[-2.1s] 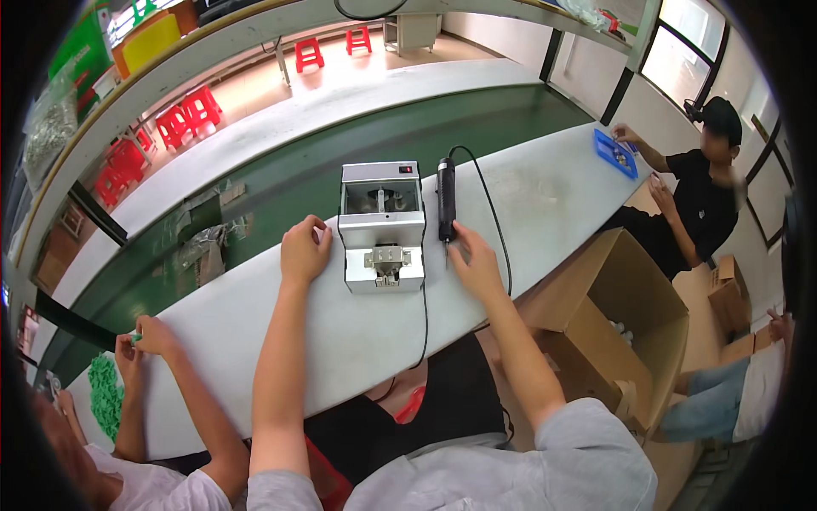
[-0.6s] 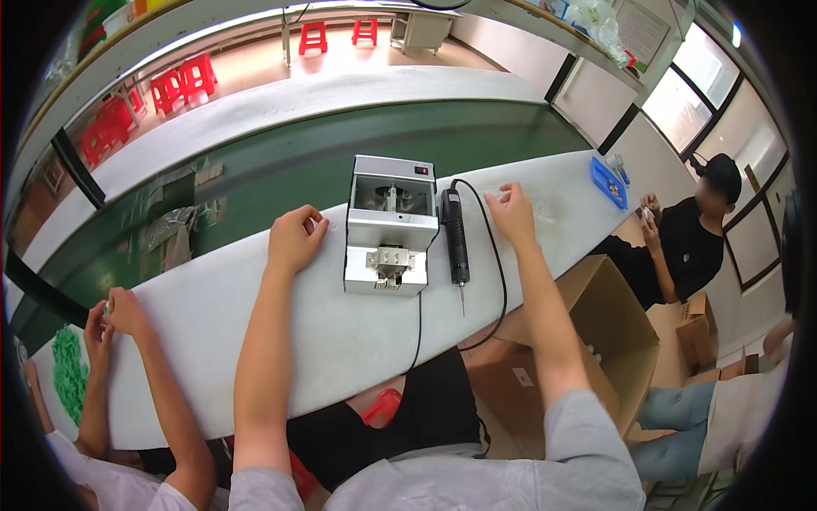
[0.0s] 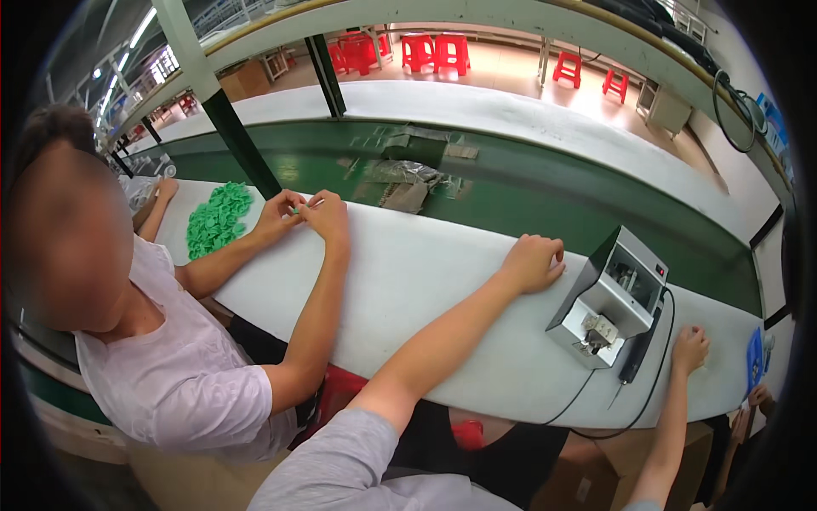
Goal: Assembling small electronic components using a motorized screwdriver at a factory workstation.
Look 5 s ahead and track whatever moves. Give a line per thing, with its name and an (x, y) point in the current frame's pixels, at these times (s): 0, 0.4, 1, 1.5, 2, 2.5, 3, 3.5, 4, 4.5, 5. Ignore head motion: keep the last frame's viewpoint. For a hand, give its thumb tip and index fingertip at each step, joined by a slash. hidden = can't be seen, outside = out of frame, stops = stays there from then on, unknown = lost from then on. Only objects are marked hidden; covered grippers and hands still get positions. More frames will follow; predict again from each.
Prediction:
left hand: (561, 266)/(556, 260) (549, 256)/(546, 248) (555, 261)/(551, 255) (551, 260)/(549, 254) (549, 260)/(547, 253) (547, 256)/(547, 249) (549, 259)/(549, 254) (544, 256)/(548, 251) (553, 261)/(552, 253) stops

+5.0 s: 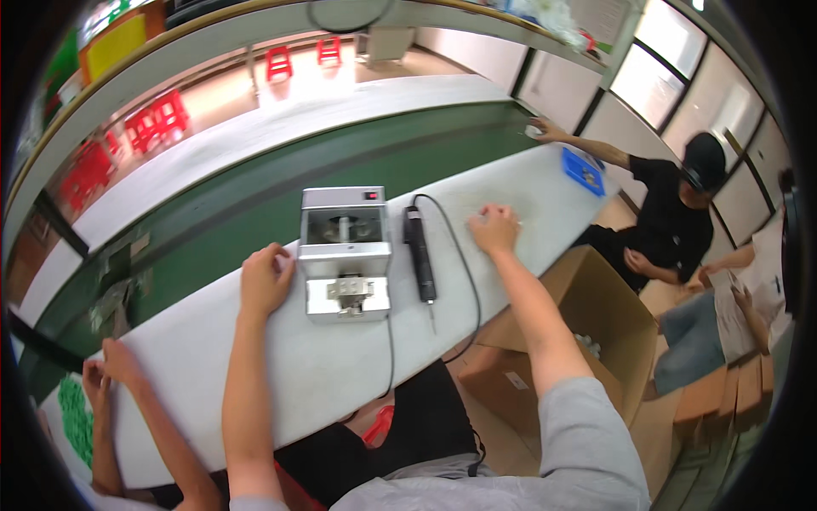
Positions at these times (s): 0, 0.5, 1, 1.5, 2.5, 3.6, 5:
left hand: (293, 263)/(286, 259) (311, 256)/(304, 253) (293, 264)/(293, 258) (290, 264)/(289, 255) (286, 264)/(286, 257) (299, 263)/(293, 258) (299, 262)/(292, 259)
right hand: (476, 219)/(486, 214) (497, 211)/(507, 205) (485, 217)/(490, 208) (486, 219)/(498, 216) (480, 220)/(490, 216) (486, 221)/(495, 217) (487, 221)/(495, 217)

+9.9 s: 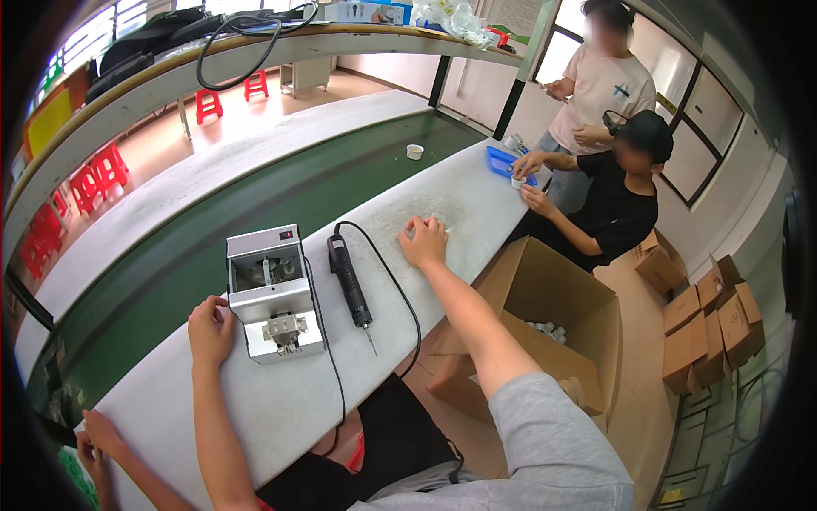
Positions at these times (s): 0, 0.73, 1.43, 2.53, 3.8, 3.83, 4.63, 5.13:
left hand: (229, 314)/(224, 308) (229, 314)/(223, 308) (228, 314)/(223, 308) (228, 314)/(223, 308) (236, 306)/(231, 299) (241, 302)/(235, 294) (226, 317)/(221, 310) (227, 314)/(222, 309)

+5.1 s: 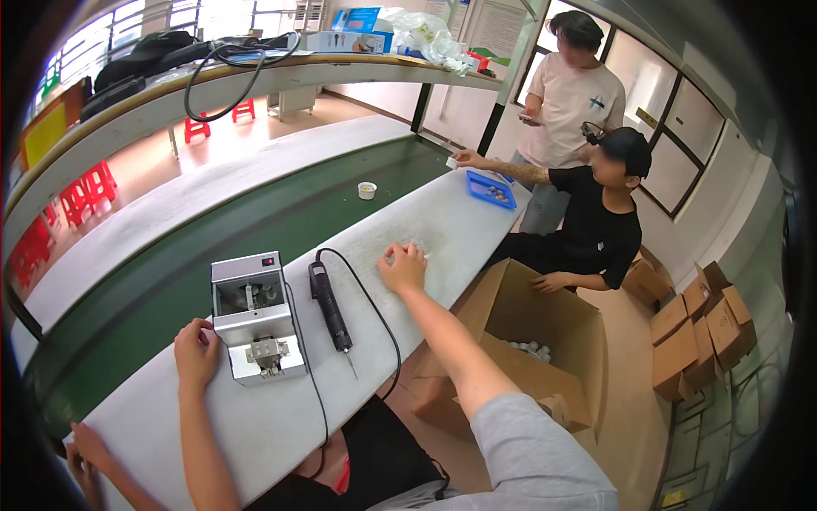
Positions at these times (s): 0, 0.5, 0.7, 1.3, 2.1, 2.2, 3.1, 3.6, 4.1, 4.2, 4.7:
left hand: (214, 336)/(208, 332) (214, 338)/(211, 331) (214, 338)/(211, 331) (216, 335)/(210, 330) (223, 324)/(215, 322) (220, 330)/(212, 328) (227, 349)/(221, 342) (233, 346)/(222, 332) (208, 347)/(202, 331) (211, 346)/(205, 331) (220, 343)/(211, 329)
right hand: (383, 261)/(390, 256) (385, 261)/(393, 256) (385, 262)/(393, 256) (386, 260)/(393, 255) (425, 408)/(421, 410) (363, 473)/(363, 471) (321, 470)/(323, 463) (320, 462)/(322, 453) (364, 468)/(360, 461) (404, 469)/(396, 463) (593, 487)/(583, 472)

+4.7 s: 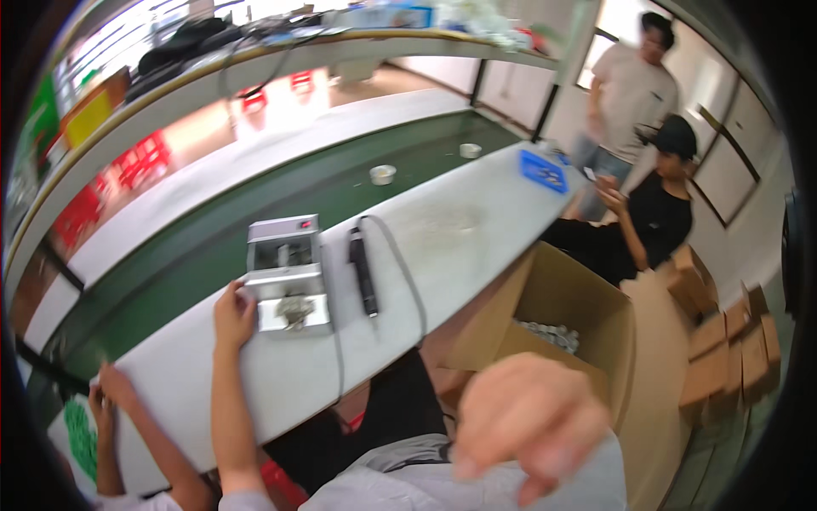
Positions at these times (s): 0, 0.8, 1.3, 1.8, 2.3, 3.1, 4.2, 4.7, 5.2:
black electric screwdriver: (364, 273) (364, 273) (364, 273) (364, 273) (364, 273) (364, 273) hidden hidden (388, 209)
right hand: (532, 508)/(512, 488) (420, 179)/(424, 181) (438, 204)/(444, 208) (438, 206)/(444, 210) (438, 204)/(446, 208) (372, 259)/(381, 256) (398, 187)/(381, 190) (395, 184)/(372, 190) (411, 196)/(386, 190)

